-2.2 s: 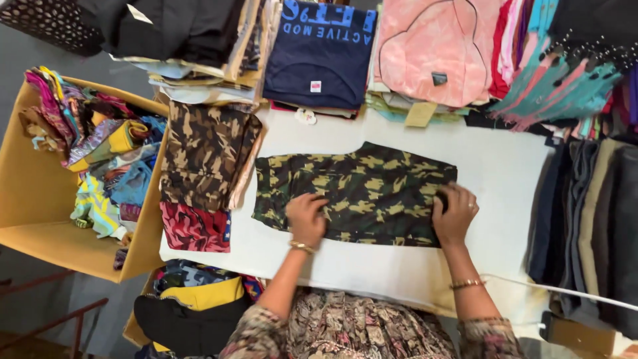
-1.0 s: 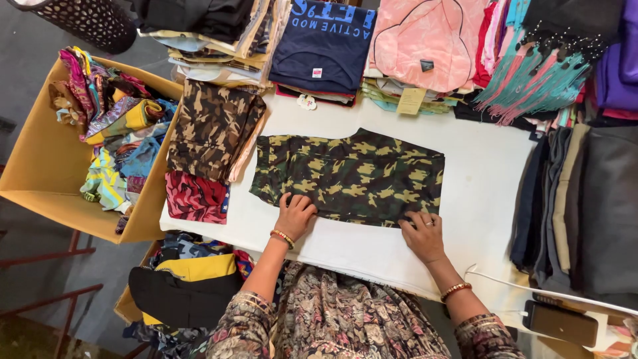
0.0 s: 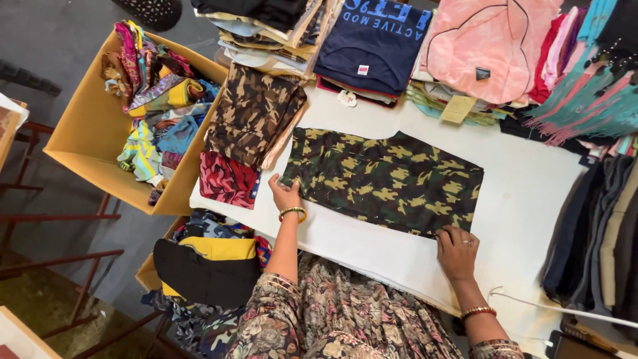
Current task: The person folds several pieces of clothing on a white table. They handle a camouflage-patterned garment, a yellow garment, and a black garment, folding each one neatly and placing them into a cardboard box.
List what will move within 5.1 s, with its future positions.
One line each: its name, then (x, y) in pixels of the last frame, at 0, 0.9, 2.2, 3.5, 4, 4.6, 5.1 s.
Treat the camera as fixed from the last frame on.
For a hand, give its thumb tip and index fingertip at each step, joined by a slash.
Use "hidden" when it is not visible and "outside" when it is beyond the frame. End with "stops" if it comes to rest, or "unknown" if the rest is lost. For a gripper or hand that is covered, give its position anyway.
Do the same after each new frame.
green camouflage pants: (385, 182) (380, 186) (346, 177) (358, 172) (434, 200) (437, 208) (435, 209)
left hand: (298, 183)/(278, 175) (329, 179)/(317, 156) (346, 179)/(345, 170) (356, 169)/(353, 152) (424, 225)/(422, 210) (395, 219)/(386, 188) (410, 241)/(400, 198)
right hand: (438, 236)/(439, 231) (459, 212)/(486, 204) (389, 222)/(399, 197) (429, 227)/(431, 214) (466, 221)/(468, 216) (476, 225)/(486, 214) (470, 230)/(475, 240)

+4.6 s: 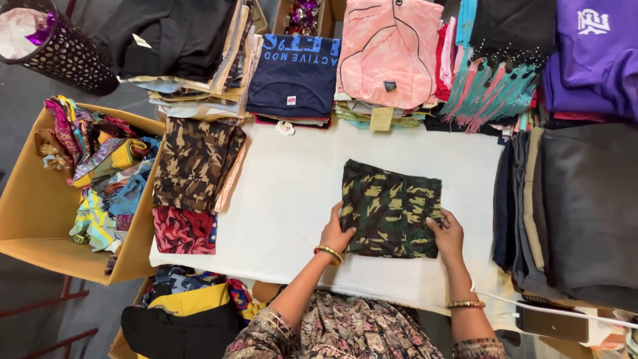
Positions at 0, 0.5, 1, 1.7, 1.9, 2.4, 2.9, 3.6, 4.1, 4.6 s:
left hand: (354, 229)/(340, 201) (369, 247)/(351, 208) (350, 249)/(355, 237) (376, 206)/(371, 182) (374, 205)/(370, 180) (374, 205)/(369, 180) (378, 184)/(374, 154) (351, 215)/(346, 208) (355, 209)/(345, 193) (360, 216)/(372, 192)
right hand: (428, 218)/(435, 207) (425, 224)/(433, 233) (421, 231)/(433, 236) (412, 210)/(431, 192) (411, 209)/(430, 191) (411, 208)/(427, 191) (415, 237)/(447, 226) (439, 203)/(453, 196) (424, 223)/(424, 224) (418, 237)/(428, 214)

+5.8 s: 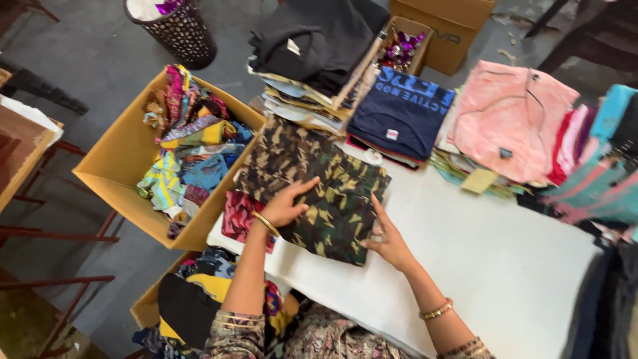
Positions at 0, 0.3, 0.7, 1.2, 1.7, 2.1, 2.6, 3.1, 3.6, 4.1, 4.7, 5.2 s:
green camouflage pants: (334, 206) (278, 143) (286, 148) (276, 154) stops
yellow drawstring pants: (207, 287) (207, 287) (207, 287) (207, 287) (207, 287) (207, 287) (207, 287) (207, 287) (203, 296) (203, 294) (196, 293) (275, 217)
black garment: (185, 311) (185, 311) (185, 311) (208, 307) (202, 298) (194, 298) (177, 320) (186, 321) (205, 336) (205, 336) hidden hidden
left hand: (305, 208)/(318, 177) (254, 150)/(267, 118) (259, 157)/(258, 134) (212, 289)/(196, 287) (223, 318)/(212, 322) (209, 325)/(213, 339) outside (129, 332)/(113, 338) (236, 298)/(230, 291) (249, 302)/(246, 279) (247, 286)/(242, 276) (270, 237)/(269, 222)
right hand: (363, 243)/(372, 196) (305, 190)/(320, 144) (304, 193)/(322, 157) (411, 256)/(426, 236) (440, 291)/(452, 269) (455, 313)/(466, 290) (460, 315)/(472, 292) (463, 316)/(472, 293) (459, 313)/(461, 293) (456, 309)/(458, 292) (459, 302)/(461, 293) (437, 295)/(446, 272)

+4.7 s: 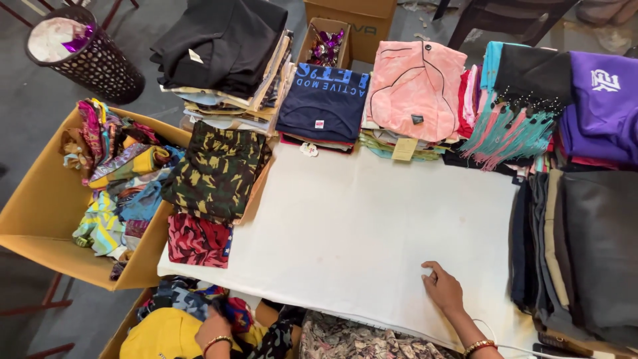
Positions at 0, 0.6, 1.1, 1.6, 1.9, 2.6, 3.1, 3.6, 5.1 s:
yellow drawstring pants: (164, 337) (208, 247) (466, 261) (332, 241) (325, 239) (374, 261) (420, 266) (419, 292) (535, 299)
left hand: (222, 317)/(216, 308) (207, 254)/(205, 241) (321, 223)/(329, 216) (273, 243)/(269, 227) (358, 271)/(365, 246) (434, 255)/(412, 212) (429, 251)/(420, 225) (420, 276)/(424, 265) (477, 248)/(480, 223)
right hand: (424, 276)/(425, 268) (403, 275)/(406, 251) (492, 252)/(480, 234) (411, 244)/(416, 229) (389, 265)/(383, 247) (430, 218)/(423, 220) (439, 242)/(443, 212) (431, 287)/(429, 252) (579, 244)/(583, 232)

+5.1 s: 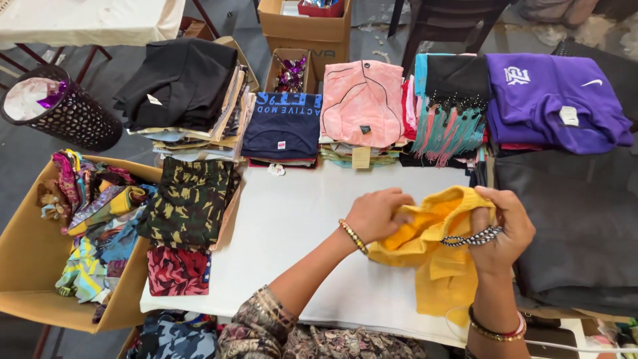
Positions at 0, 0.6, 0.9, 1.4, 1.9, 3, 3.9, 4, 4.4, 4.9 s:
yellow drawstring pants: (437, 244) (388, 238) (384, 245) (374, 239) (325, 229) (273, 217) (278, 211) (289, 208) (344, 230) (336, 208)
left hand: (411, 219)/(412, 198) (383, 198)/(395, 194) (379, 214)/(397, 210) (365, 213)/(376, 191) (295, 203)/(314, 182) (236, 166)/(231, 143) (226, 165)/(220, 135) (217, 175)/(217, 154) (232, 206)/(234, 185) (296, 221)/(290, 203)
right hand: (486, 202)/(488, 191) (387, 243)/(401, 208) (394, 228)/(398, 221) (385, 234)/(393, 211) (362, 255)/(364, 245) (345, 234)/(346, 223) (363, 235)/(367, 231) (391, 231)/(391, 227) (458, 214)/(461, 217) (381, 221)/(390, 203)

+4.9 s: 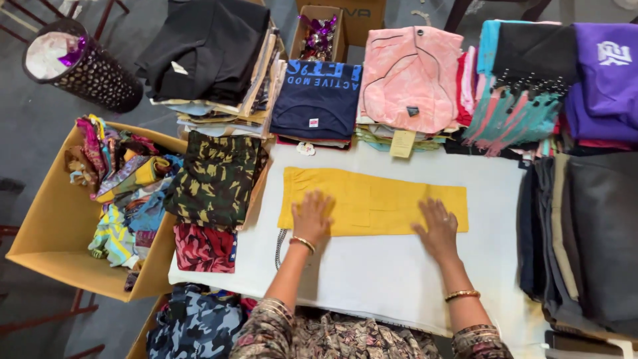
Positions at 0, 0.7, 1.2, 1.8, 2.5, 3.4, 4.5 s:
green camouflage pants: (215, 181) (223, 174) (216, 170) (222, 166) (228, 174) (211, 170) (215, 176)
left hand: (325, 213)/(320, 194) (191, 205)/(181, 206) (193, 190)/(171, 188) (191, 185)/(162, 172) (238, 146)/(230, 133) (233, 157)/(228, 146) (304, 196)/(294, 194)
right hand: (419, 219)/(431, 199) (351, 234)/(349, 219) (268, 167)/(276, 146) (259, 143)/(268, 133) (261, 149)/(268, 135) (305, 175)/(306, 161) (478, 219)/(487, 221)

